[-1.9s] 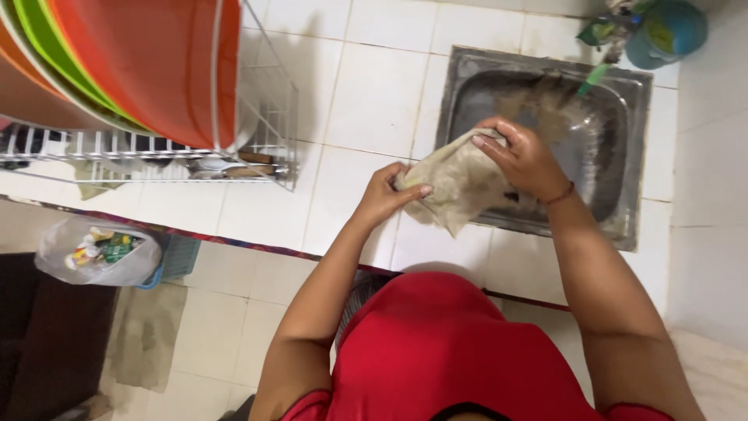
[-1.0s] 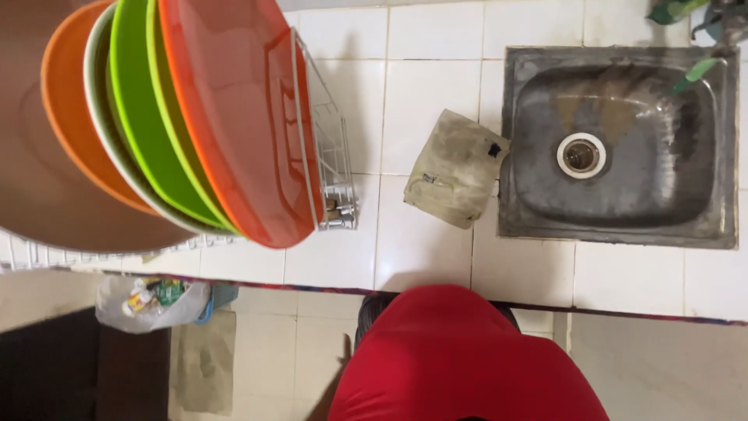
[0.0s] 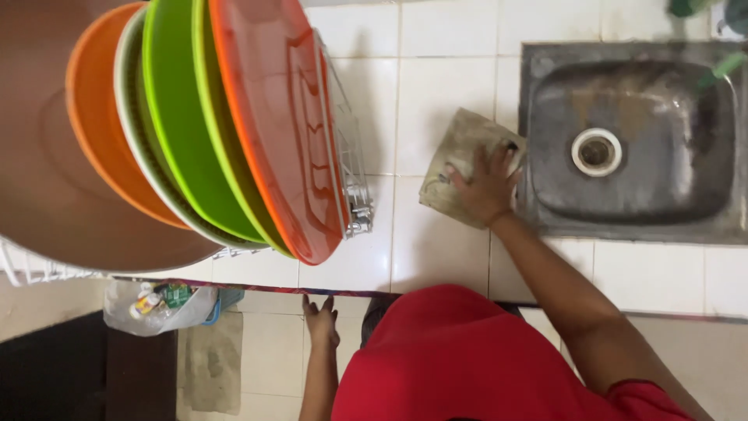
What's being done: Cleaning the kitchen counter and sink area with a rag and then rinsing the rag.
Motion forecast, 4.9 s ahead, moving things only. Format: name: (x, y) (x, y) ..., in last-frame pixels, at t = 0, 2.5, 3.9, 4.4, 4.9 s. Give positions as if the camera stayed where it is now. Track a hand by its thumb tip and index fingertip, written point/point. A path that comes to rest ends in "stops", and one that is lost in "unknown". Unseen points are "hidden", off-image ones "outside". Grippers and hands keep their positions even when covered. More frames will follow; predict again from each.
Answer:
beige rag with a dark patch: (470, 166) (290, 25) outside (297, 68) (300, 108)
right hand: (453, 173)/(483, 145) (281, 45)/(270, 25) outside (289, 97)/(271, 95) (309, 146)/(287, 153)

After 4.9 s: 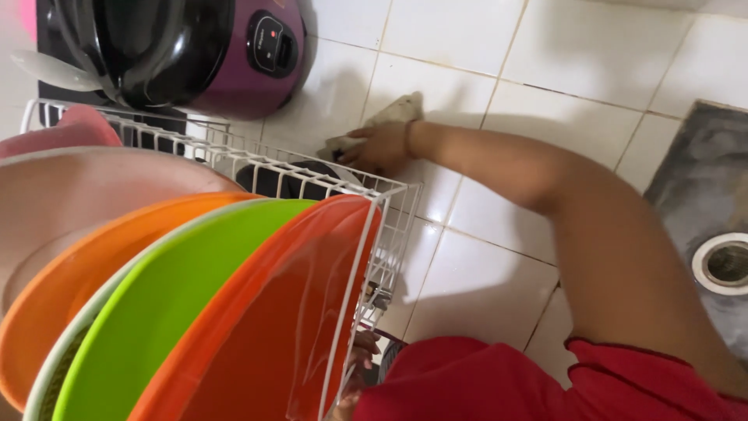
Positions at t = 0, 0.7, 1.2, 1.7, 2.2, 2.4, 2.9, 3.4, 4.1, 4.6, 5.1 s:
beige rag with a dark patch: (376, 129) (440, 253) (505, 147) (520, 182) (490, 272) (519, 282) (534, 290) stops
white wire dish rack loaded with dishes: (205, 275) (205, 275) (205, 275) (205, 275) (205, 275) (205, 275) (295, 273) (311, 246) (274, 266) (257, 243) (270, 171)
left hand: outside (346, 388)/(369, 355) (346, 409)/(373, 375) outside/(339, 383) (328, 390)/(305, 360) (366, 363)/(342, 348) (260, 363)/(252, 333) (103, 328)/(87, 319) (114, 323)/(104, 316) (101, 275)/(95, 267) (104, 198)/(101, 188)
right hand: (374, 183)/(346, 179) (424, 308)/(405, 289) (475, 236)/(478, 206) (521, 275)/(511, 253) (479, 399)/(467, 372) (497, 398)/(503, 391) outside/(368, 412) (361, 414)/(362, 400) (385, 396)/(390, 383) (395, 365)/(404, 353) (410, 298)/(424, 287)

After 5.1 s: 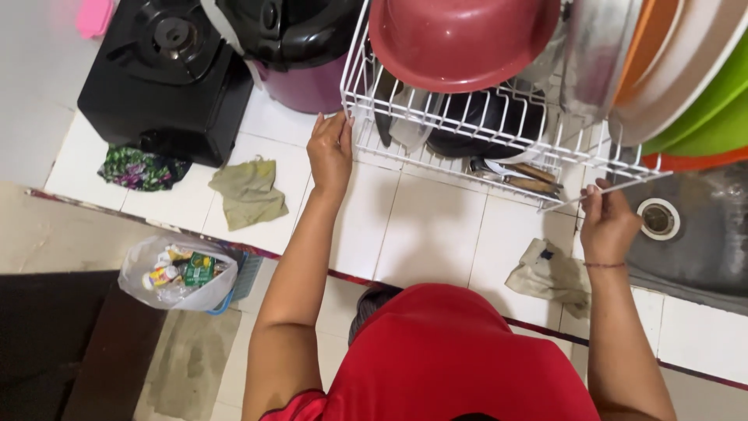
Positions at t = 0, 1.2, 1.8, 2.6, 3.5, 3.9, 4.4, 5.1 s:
beige rag with a dark patch: (550, 277) (550, 277) (550, 277) (411, 144) (337, 194) (500, 240) (446, 258) (578, 185)
white wire dish rack loaded with dishes: (514, 88) (489, 69) (464, 13) stops
left hand: (350, 120)/(347, 113) (365, 73)/(366, 65) (326, 166)/(317, 142) (301, 382)/(284, 372) (334, 391)/(340, 408) (331, 390)/(317, 355) (355, 372)/(331, 340) (380, 349)/(358, 318)
right hand: (592, 187)/(596, 181) (600, 128)/(599, 128) (541, 250)/(556, 224) (381, 159)/(383, 136) (291, 222)/(283, 201) (469, 258)/(474, 234) (440, 272)/(440, 250) (598, 186)/(616, 171)

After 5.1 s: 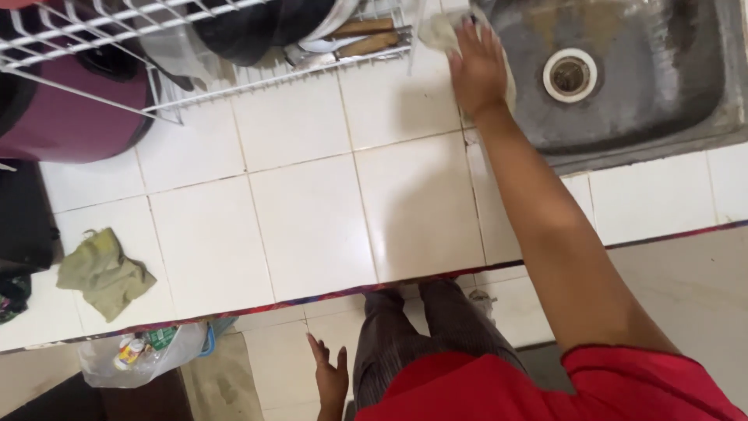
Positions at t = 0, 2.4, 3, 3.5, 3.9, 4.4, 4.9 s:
beige rag with a dark patch: (470, 56) (713, 199) outside (720, 138) (586, 221) (406, 25) outside
left hand: (344, 349)/(306, 334) (366, 285)/(361, 273) outside (575, 197)/(571, 177) (490, 214)/(489, 200) (380, 245)/(378, 232) (335, 258)/(334, 244)
right hand: (454, 57)/(461, 27) (713, 195)/outside outside (735, 140)/outside (592, 243)/(594, 215) (393, 39)/outside outside

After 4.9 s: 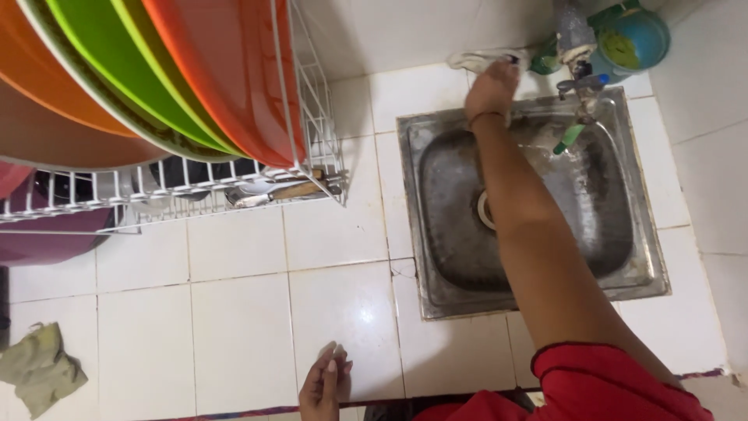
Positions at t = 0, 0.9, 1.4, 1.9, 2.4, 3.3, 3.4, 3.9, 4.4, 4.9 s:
beige rag with a dark patch: (487, 66) (420, 215) outside (456, 412) outside outside outside outside outside outside
left hand: (331, 363)/(332, 348) (330, 416)/(333, 397) outside/(351, 420) outside outside outside outside outside outside outside
right hand: (484, 76)/(501, 58) (405, 231)/(395, 208) outside outside/(422, 406) outside outside outside outside outside outside

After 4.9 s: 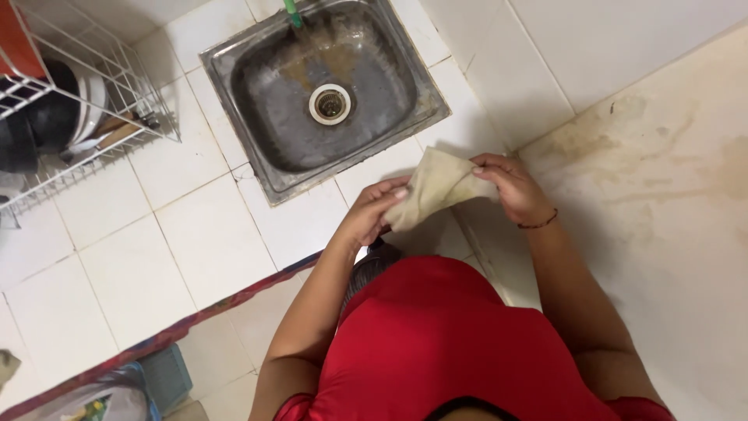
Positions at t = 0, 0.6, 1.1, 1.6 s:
beige rag with a dark patch: (439, 185) (398, 173) (390, 177) (301, 149)
left hand: (404, 193)/(412, 181) (400, 175)/(408, 168) (316, 189)/(325, 168) (217, 191)/(215, 183)
right hand: (480, 172)/(472, 169) (399, 210)/(415, 190) (457, 124)/(446, 122) (362, 87)/(358, 83)

